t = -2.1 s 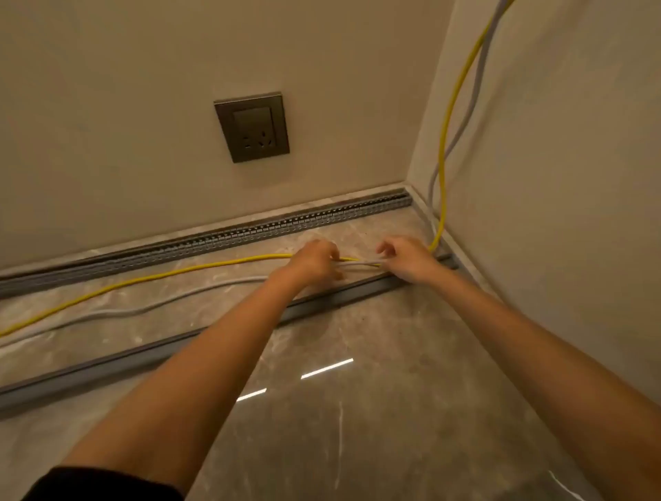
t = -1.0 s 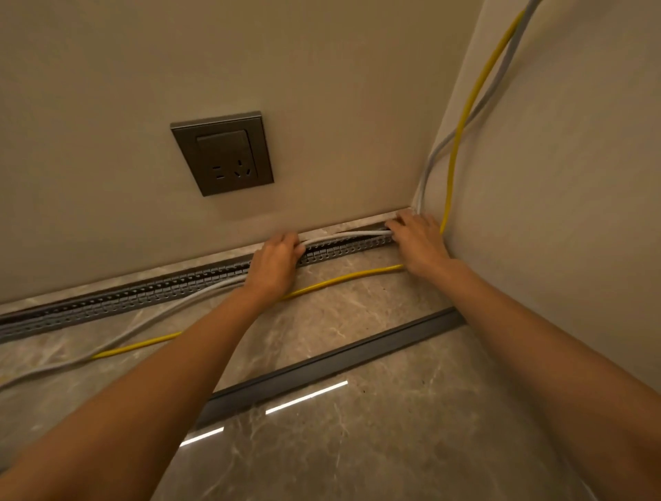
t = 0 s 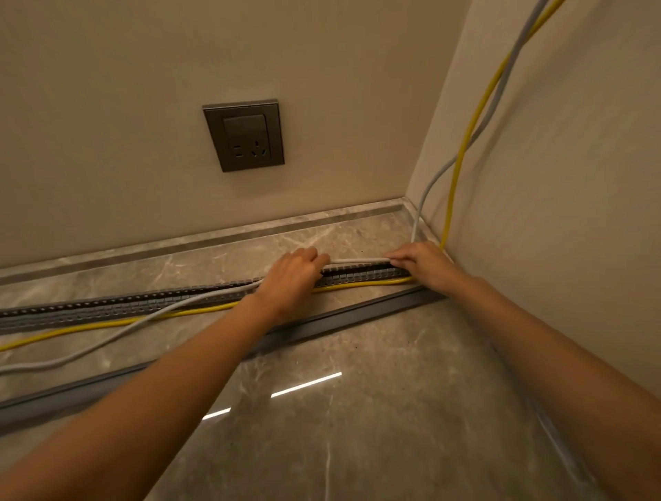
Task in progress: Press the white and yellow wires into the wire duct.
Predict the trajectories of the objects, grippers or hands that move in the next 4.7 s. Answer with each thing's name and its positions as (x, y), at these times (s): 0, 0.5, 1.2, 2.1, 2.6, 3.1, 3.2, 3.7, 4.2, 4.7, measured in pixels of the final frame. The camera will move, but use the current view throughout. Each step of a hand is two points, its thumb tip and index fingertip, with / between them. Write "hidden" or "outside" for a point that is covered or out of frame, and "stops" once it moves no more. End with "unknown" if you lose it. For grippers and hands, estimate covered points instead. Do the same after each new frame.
white wire: (356, 260) (366, 271) (259, 290) (220, 295) (220, 295) (220, 295) (220, 295) (220, 295) (94, 324) (75, 312)
yellow wire: (330, 287) (330, 287) (330, 287) (366, 270) (360, 275) (272, 291) (271, 291) (292, 287) (219, 297) (206, 290)
gray slotted wire duct base: (186, 300) (190, 302) (198, 297) (116, 303) stops
left hand: (316, 275)/(322, 257) (311, 311)/(319, 295) (324, 276)/(325, 265) (309, 293)/(319, 277) (306, 309)/(314, 287) (315, 280)/(321, 264) (313, 280)/(318, 270) (248, 272)/(254, 257) (197, 293)/(199, 280) (193, 283)/(200, 270)
right hand: (393, 262)/(385, 256) (409, 258)/(397, 252) (418, 266)/(407, 257) (426, 269)/(424, 269) (421, 265)/(413, 260) (414, 257)/(412, 252) (400, 261)/(392, 253) (337, 266)/(337, 263) (251, 289)/(246, 279) (250, 282)/(253, 279)

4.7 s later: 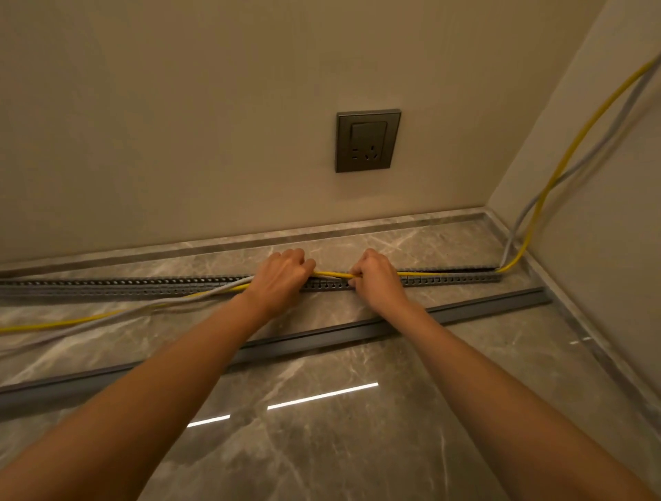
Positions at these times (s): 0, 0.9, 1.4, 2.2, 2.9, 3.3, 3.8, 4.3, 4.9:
white wire: (238, 282) (235, 281) (238, 281) (225, 288) (224, 284) (247, 281) (215, 284) (156, 287) (156, 283)
yellow wire: (330, 275) (339, 278) (337, 281) (334, 285) (295, 279) (325, 278) (321, 280) (254, 282) (248, 277)
left hand: (304, 271)/(307, 260) (321, 273)/(315, 267) (315, 270)/(316, 267) (312, 301)/(325, 278) (350, 288)/(358, 269) (393, 301)/(395, 277) (288, 258)/(297, 247) (225, 284)/(231, 279) (220, 269)/(222, 266)
right hand: (351, 274)/(350, 272) (356, 272)/(360, 278) (343, 286)/(355, 281) (350, 286)/(361, 285) (398, 282)/(405, 272) (423, 291)/(424, 280) (350, 265)/(337, 249) (269, 282)/(264, 275) (271, 280)/(269, 277)

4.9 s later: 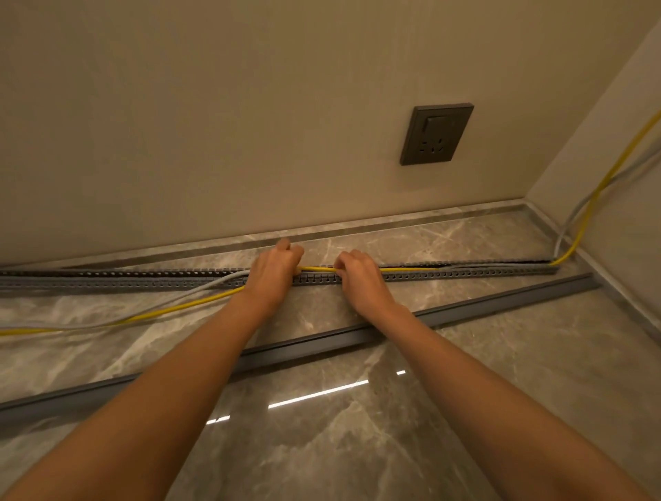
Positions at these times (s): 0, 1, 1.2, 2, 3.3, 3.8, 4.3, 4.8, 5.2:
white wire: (236, 275) (235, 276) (184, 292) (140, 286) (149, 303) (140, 304) (140, 300) (131, 297) (130, 298)
yellow wire: (318, 269) (314, 273) (277, 274) (242, 274) (257, 294) (251, 295) (155, 303) (147, 298) (146, 298)
gray slotted wire duct base: (299, 278) (302, 278) (283, 278) (252, 282) (273, 293) (272, 291) (281, 291) stops
left hand: (293, 261)/(293, 258) (283, 282)/(296, 258) (239, 285)/(245, 255) (204, 285)/(211, 277) (224, 305)/(238, 286) (212, 296)/(223, 288) (124, 317)/(118, 300) (92, 311)/(104, 312) (108, 299)/(116, 295)
right hand: (343, 270)/(338, 268) (342, 281)/(333, 267) (307, 283)/(301, 270) (263, 288)/(259, 273) (276, 297)/(274, 288) (274, 297)/(275, 285) (169, 304)/(168, 291) (155, 301)/(163, 297) (167, 296)/(168, 297)

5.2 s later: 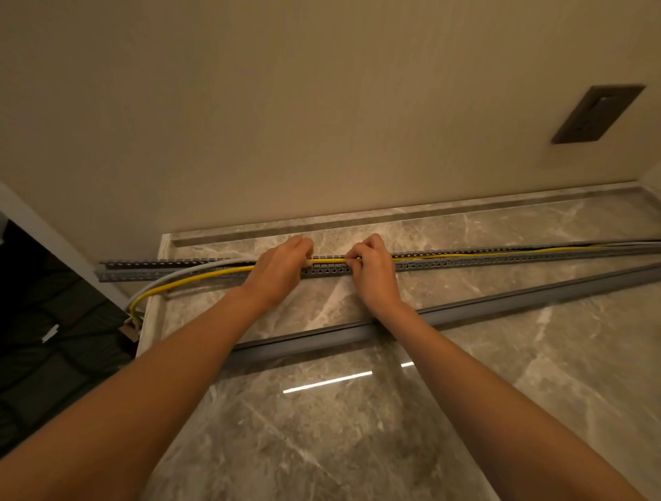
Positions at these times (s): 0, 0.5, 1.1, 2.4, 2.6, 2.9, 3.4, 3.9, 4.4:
white wire: (325, 258) (242, 260) (264, 260) (402, 260) (391, 261) (389, 264) (387, 265) (217, 269) (189, 281)
yellow wire: (328, 260) (417, 257) (274, 265) (273, 265) (281, 263) (289, 262) (291, 263) (332, 262) (307, 260)
left hand: (300, 259)/(303, 256) (309, 255)/(305, 261) (206, 296)/(208, 285) (234, 259)/(235, 265) (238, 260)/(240, 254) (244, 261)/(229, 260) (218, 268)/(225, 268) (179, 297)/(185, 252) (151, 319)/(152, 315)
right hand: (353, 259)/(349, 260) (346, 267)/(347, 266) (276, 264)/(282, 263) (277, 263)/(287, 259) (278, 263)/(290, 257) (286, 263)/(288, 264) (280, 266)/(290, 276) (229, 275)/(230, 263) (170, 287)/(162, 264)

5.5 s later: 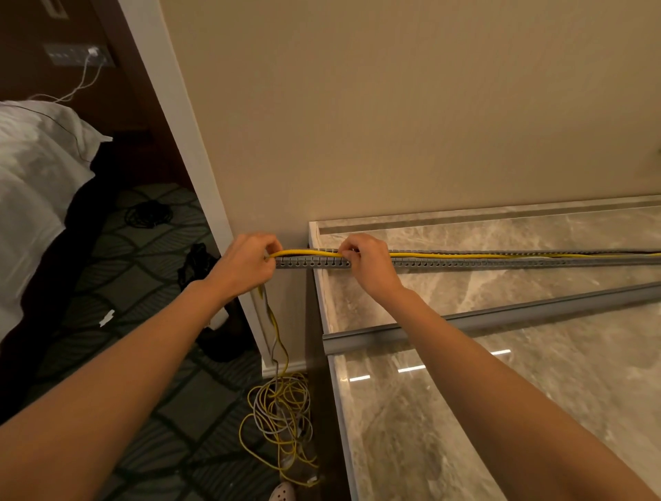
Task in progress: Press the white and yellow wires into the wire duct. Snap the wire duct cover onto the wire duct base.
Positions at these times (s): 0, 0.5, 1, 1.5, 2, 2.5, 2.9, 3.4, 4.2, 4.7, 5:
white wire: (413, 256) (429, 256) (483, 259) outside stops
yellow wire: (423, 255) (439, 255) (477, 257) outside stops
gray slotted wire duct base: (496, 260) (499, 258) (510, 258) (487, 259) (487, 259) (487, 259) (487, 259) (487, 259) (487, 259) (503, 262) (503, 271)
gray wire duct cover: (501, 315) (501, 315) (501, 315) (501, 315) (531, 304) (540, 290) (539, 294) (528, 294) (576, 277) (572, 268) (570, 264)
left hand: (272, 255)/(279, 254) (322, 256)/(310, 252) (339, 252)/(347, 250) (406, 255)/(405, 249) (568, 320)/(543, 295) (585, 296)/(565, 287) outside outside outside outside outside
right hand: (349, 250)/(341, 255) (358, 258)/(353, 254) (413, 268)/(401, 252) (455, 279)/(431, 255) (593, 305)/(580, 290) outside/(654, 276) outside outside outside outside outside

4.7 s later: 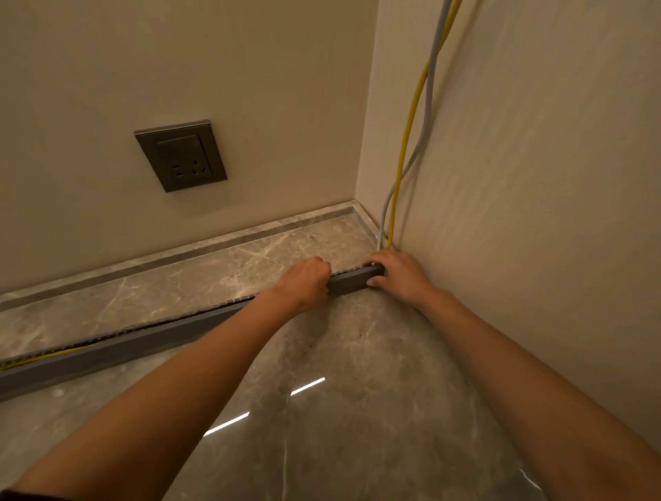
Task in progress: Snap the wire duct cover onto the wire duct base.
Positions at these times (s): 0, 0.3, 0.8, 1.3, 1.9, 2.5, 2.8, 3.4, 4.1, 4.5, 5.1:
gray slotted wire duct base: (176, 320) (178, 331) (176, 322) (181, 320) (189, 321) (187, 323) (188, 324) (177, 320) (174, 321) (162, 323) (164, 322)
gray wire duct cover: (176, 333) (173, 329) (171, 335) (177, 331) (179, 338) (183, 338) (184, 339) (167, 336) (173, 335) (160, 338) (160, 337)
left hand: (324, 282)/(322, 275) (327, 282)/(323, 273) (317, 292)/(309, 280) (333, 280)/(323, 268) (337, 287)/(332, 274) (341, 289)/(334, 279) (342, 290)/(336, 282) (309, 305)/(298, 290) (297, 302)/(297, 286) (279, 306)/(272, 295) (264, 314)/(255, 301)
right hand: (367, 281)/(362, 263) (364, 283)/(365, 271) (359, 289)/(363, 270) (363, 284)/(360, 266) (366, 295)/(362, 265) (367, 298)/(364, 278) (367, 299)/(364, 280) (364, 284)/(367, 271) (318, 300)/(320, 283) (313, 303)/(315, 285) (293, 309)/(302, 297)

